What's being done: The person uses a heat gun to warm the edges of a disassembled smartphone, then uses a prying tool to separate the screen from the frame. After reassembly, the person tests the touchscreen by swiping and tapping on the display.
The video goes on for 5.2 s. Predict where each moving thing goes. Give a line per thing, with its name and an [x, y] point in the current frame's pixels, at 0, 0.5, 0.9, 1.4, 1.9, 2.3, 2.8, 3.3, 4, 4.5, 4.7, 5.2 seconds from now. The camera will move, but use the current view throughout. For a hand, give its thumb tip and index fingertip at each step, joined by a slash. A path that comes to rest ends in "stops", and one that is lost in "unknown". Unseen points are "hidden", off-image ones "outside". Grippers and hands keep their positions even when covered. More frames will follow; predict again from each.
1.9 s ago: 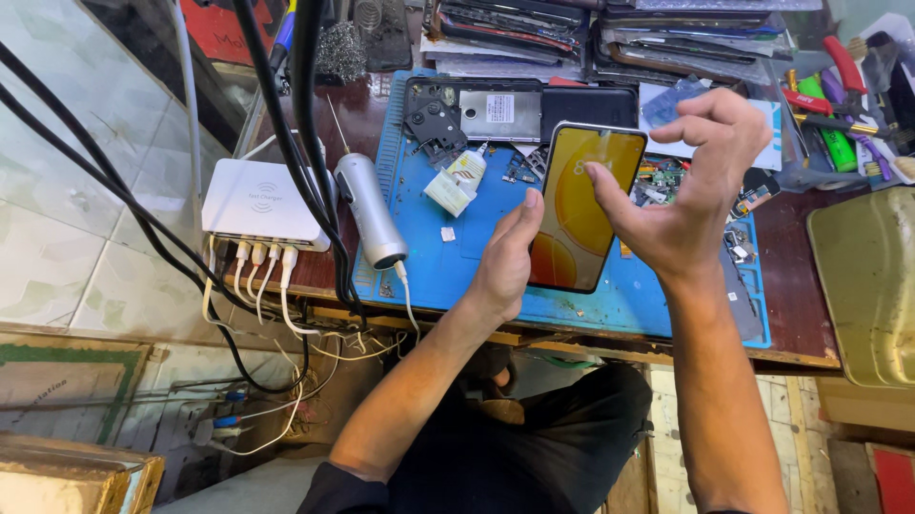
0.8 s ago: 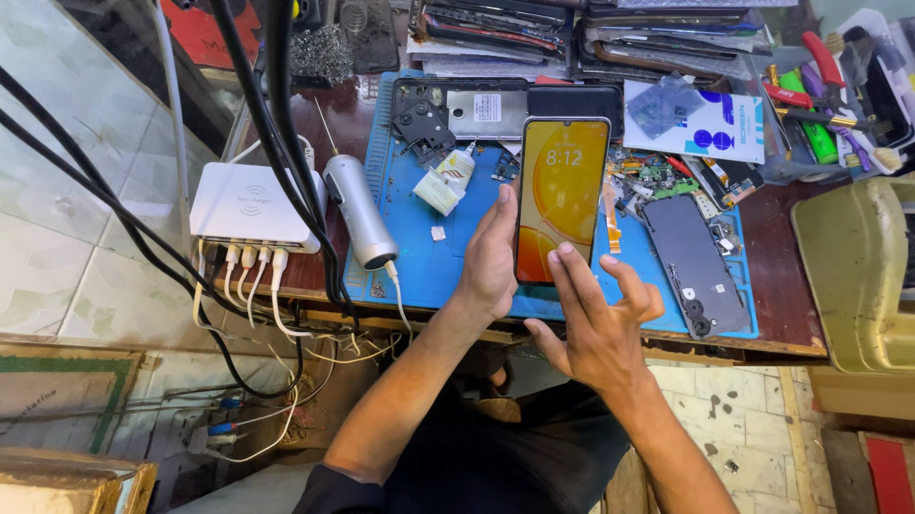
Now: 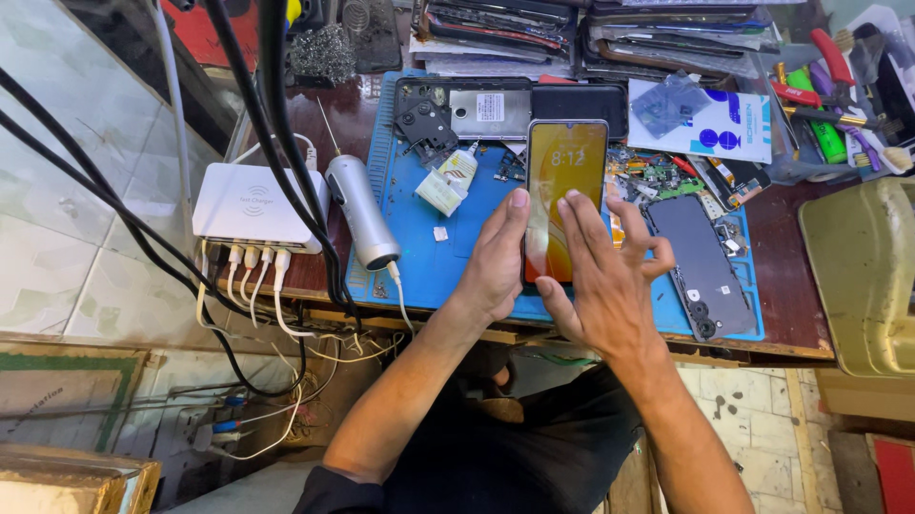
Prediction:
smartphone with back cover removed: [565, 203] [565, 208] [600, 213] [622, 320] [634, 344] [643, 311] [663, 266] [632, 240] [611, 234] [604, 239] [596, 240] [596, 238]
left hand: [517, 193]/[556, 188] [519, 192]/[560, 190] [543, 208]/[584, 192] [572, 339]/[587, 332] [597, 347]/[611, 339] [621, 307]/[615, 283] [592, 294]/[625, 254] [559, 233]/[627, 223] [544, 234]/[618, 216] [536, 223]/[623, 227] [532, 225]/[624, 229] [533, 223]/[616, 228]
right hand: [535, 278]/[569, 206] [579, 221]/[628, 153] [597, 232]/[612, 197] [619, 355]/[627, 348] [641, 355]/[660, 344] [633, 306]/[646, 291] [683, 284]/[664, 236] [622, 292]/[661, 190] [652, 259]/[729, 193] [579, 362]/[607, 298] [572, 403]/[579, 325] [593, 399]/[590, 319]

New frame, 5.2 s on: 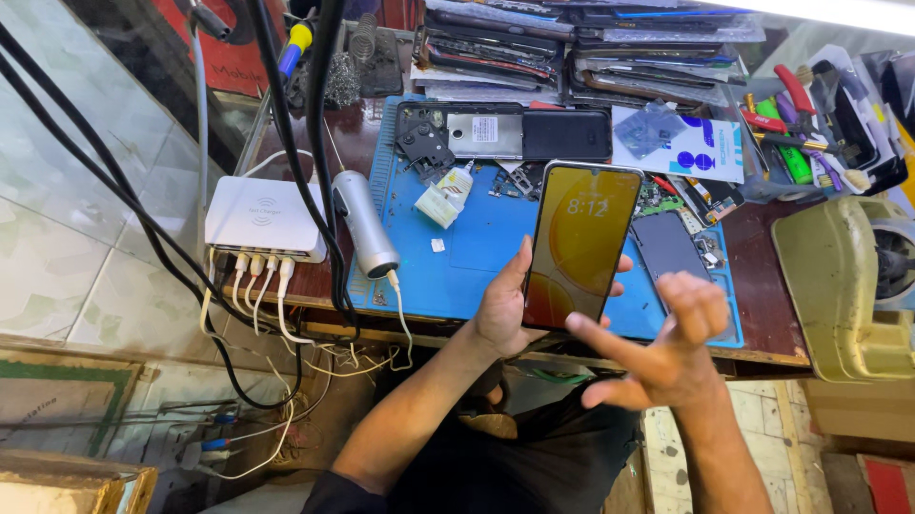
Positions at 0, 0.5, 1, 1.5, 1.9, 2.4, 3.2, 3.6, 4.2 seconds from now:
smartphone with back cover removed: [580, 247] [578, 251] [583, 256] [573, 249] [565, 239] [570, 239] [573, 240] [580, 240] [564, 236]
right hand: [581, 398]/[577, 322] [610, 272]/[627, 183] [564, 334]/[610, 221] [513, 367]/[558, 274] [577, 381]/[612, 317] [580, 375]/[613, 319] [534, 391]/[564, 326] [551, 385]/[571, 298] [579, 396]/[594, 319]

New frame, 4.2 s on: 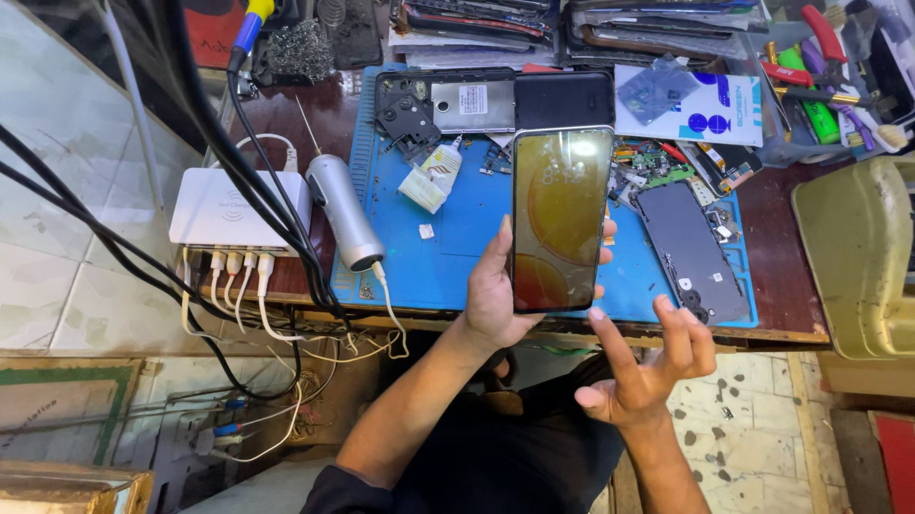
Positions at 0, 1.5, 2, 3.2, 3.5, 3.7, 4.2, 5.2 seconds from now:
smartphone with back cover removed: [559, 220] [572, 222] [568, 229] [605, 181] [603, 178] [589, 192] [546, 220] [553, 224]
left hand: [501, 218]/[586, 205] [510, 213]/[591, 215] [506, 220]/[591, 212] [480, 222]/[535, 175] [523, 235]/[540, 175] [501, 233]/[563, 184] [482, 224]/[577, 204] [492, 220]/[586, 210]
right hand: [575, 394]/[593, 309] [608, 364]/[636, 276] [579, 326]/[622, 285] [624, 254]/[619, 219] [622, 257]/[624, 219] [565, 288]/[593, 245] [531, 372]/[560, 316] [547, 389]/[548, 312]

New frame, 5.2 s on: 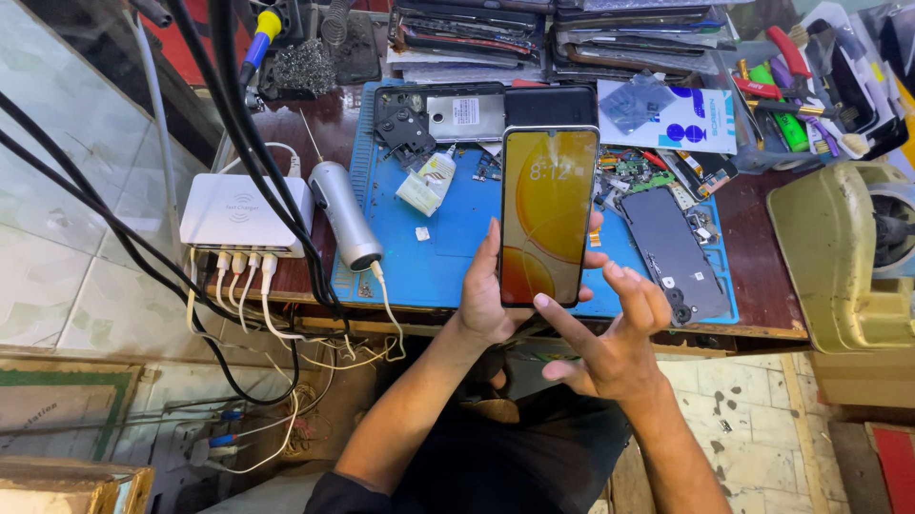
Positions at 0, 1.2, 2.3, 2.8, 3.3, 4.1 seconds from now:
right hand: [544, 371]/[543, 301] [553, 354]/[562, 264] [598, 362]/[603, 258] [558, 357]/[565, 272] [576, 334]/[599, 271] [601, 284]/[602, 210]

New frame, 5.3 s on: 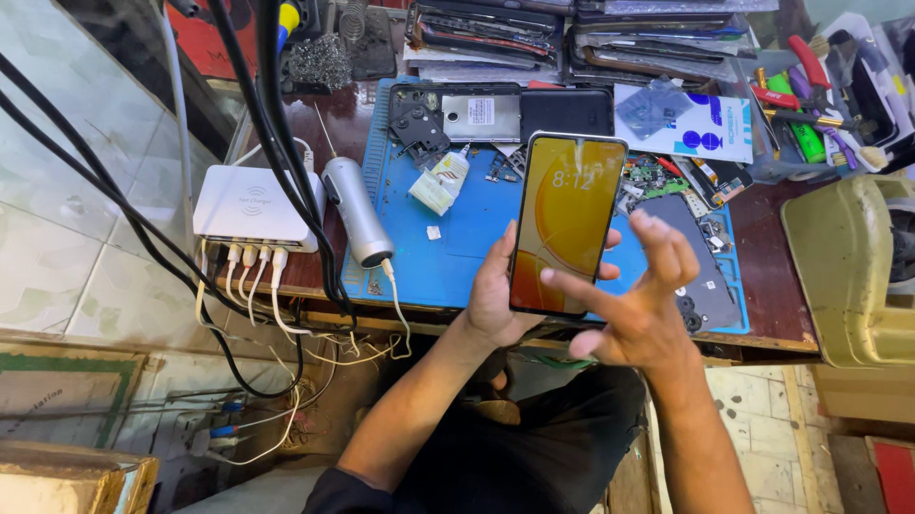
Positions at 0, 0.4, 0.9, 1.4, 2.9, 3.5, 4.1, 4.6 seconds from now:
left hand: [507, 220]/[587, 219] [513, 219]/[590, 216] [512, 215]/[589, 210] [510, 210]/[586, 205] [514, 216]/[578, 218] [528, 236]/[578, 227] [516, 229]/[590, 221] [520, 220]/[591, 220]
right hand: [567, 346]/[556, 270] [559, 391]/[557, 305] [568, 386]/[565, 306] [599, 302]/[597, 286] [595, 236]/[569, 242] [628, 203]/[604, 168] [571, 302]/[561, 281] [559, 306]/[548, 293]

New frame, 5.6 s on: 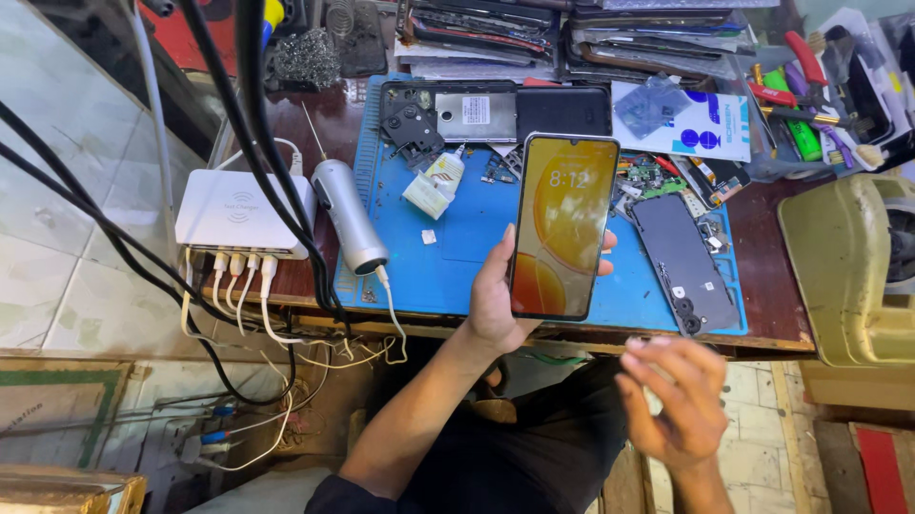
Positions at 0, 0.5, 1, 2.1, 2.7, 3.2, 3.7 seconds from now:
smartphone with back cover removed: [563, 227] [572, 241] [585, 255] [565, 246] [574, 255] [570, 286] [573, 293]
left hand: [507, 222]/[586, 216] [515, 238]/[595, 224] [527, 248]/[612, 233] [510, 239]/[591, 227] [520, 250]/[602, 242] [569, 321]/[569, 260] [573, 332]/[578, 271]
right hand: [619, 369]/[631, 353] [554, 440]/[556, 423] [523, 437]/[523, 424] [595, 384]/[599, 283] [610, 381]/[632, 317] [614, 467]/[621, 430] [729, 492]/[779, 499]

